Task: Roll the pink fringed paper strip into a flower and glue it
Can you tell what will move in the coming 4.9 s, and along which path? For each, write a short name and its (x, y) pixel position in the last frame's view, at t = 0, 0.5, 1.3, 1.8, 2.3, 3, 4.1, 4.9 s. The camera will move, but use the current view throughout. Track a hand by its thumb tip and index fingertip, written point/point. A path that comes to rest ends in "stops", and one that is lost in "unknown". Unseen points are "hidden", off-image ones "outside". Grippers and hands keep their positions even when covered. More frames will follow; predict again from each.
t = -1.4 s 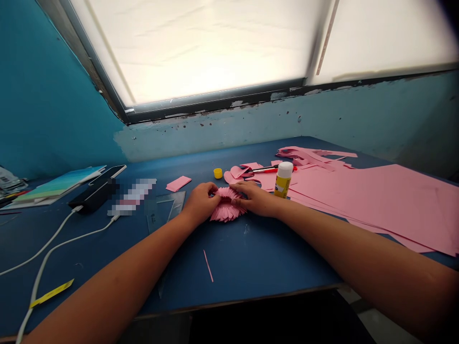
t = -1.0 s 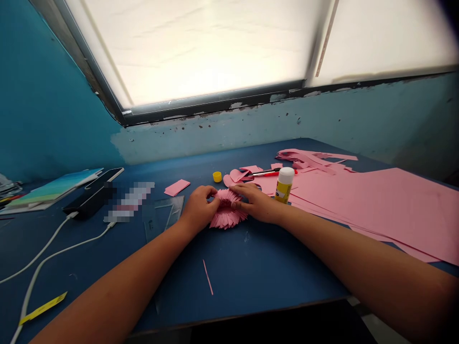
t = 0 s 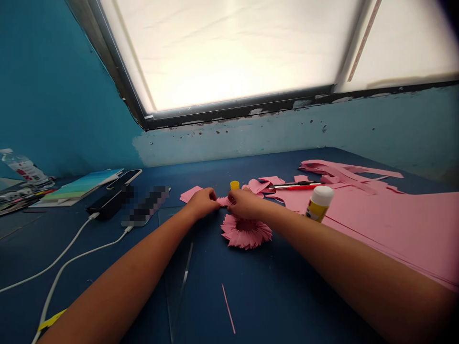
yellow glue stick: (318, 204) (318, 204) (318, 204) (314, 207) (263, 171) (241, 189) (253, 181) (241, 193)
left hand: (218, 205)/(215, 202) (190, 183)/(191, 181) (226, 191)/(229, 188) (244, 242)/(247, 227) (239, 238)/(245, 229) (240, 237)/(246, 232) stops
right hand: (230, 206)/(231, 205) (230, 205)/(230, 205) (243, 180)/(245, 172) (304, 216)/(304, 212) (258, 163)/(260, 158) (234, 184)/(234, 179) (244, 177)/(247, 170) (233, 190)/(234, 184)

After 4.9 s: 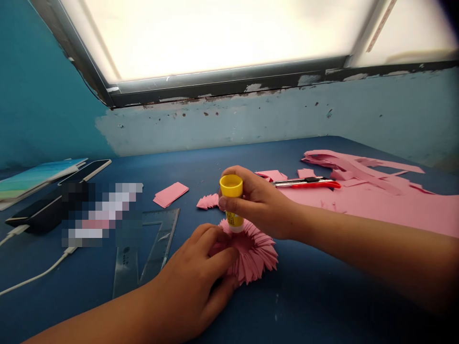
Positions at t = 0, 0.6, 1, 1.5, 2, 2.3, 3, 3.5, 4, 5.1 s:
yellow glue stick: (233, 204) (233, 201) (257, 201) (266, 196) (261, 198) (253, 201) (251, 204) (250, 206) (250, 206) (267, 178)
left hand: (230, 274)/(243, 266) (230, 275)/(239, 268) (231, 275)/(242, 264) (232, 275)/(244, 264) (230, 276)/(240, 261) (232, 276)/(240, 260) (233, 273)/(243, 258) (232, 273)/(242, 258) (232, 275)/(243, 256) (232, 274)/(242, 260)
right hand: (219, 201)/(222, 189) (220, 200)/(219, 188) (252, 201)/(254, 187) (263, 189)/(268, 177) (260, 212)/(253, 199) (253, 216)/(249, 205) (252, 216)/(247, 207) (254, 218)/(242, 210) (254, 217)/(244, 209) (254, 168)/(264, 158)

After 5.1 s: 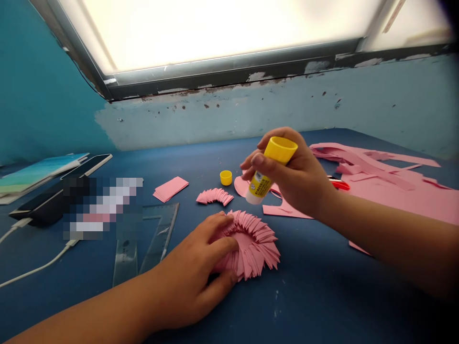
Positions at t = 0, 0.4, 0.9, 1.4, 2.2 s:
yellow glue stick: (268, 171) (237, 188) (224, 199) (234, 192) (272, 205)
left hand: (230, 270)/(241, 256) (227, 273)/(238, 257) (229, 276)/(246, 245) (231, 275)/(239, 257) (231, 274)/(240, 260)
right hand: (254, 159)/(266, 149) (218, 178)/(232, 165) (200, 196)/(215, 184) (213, 184)/(225, 173) (250, 200)/(263, 184)

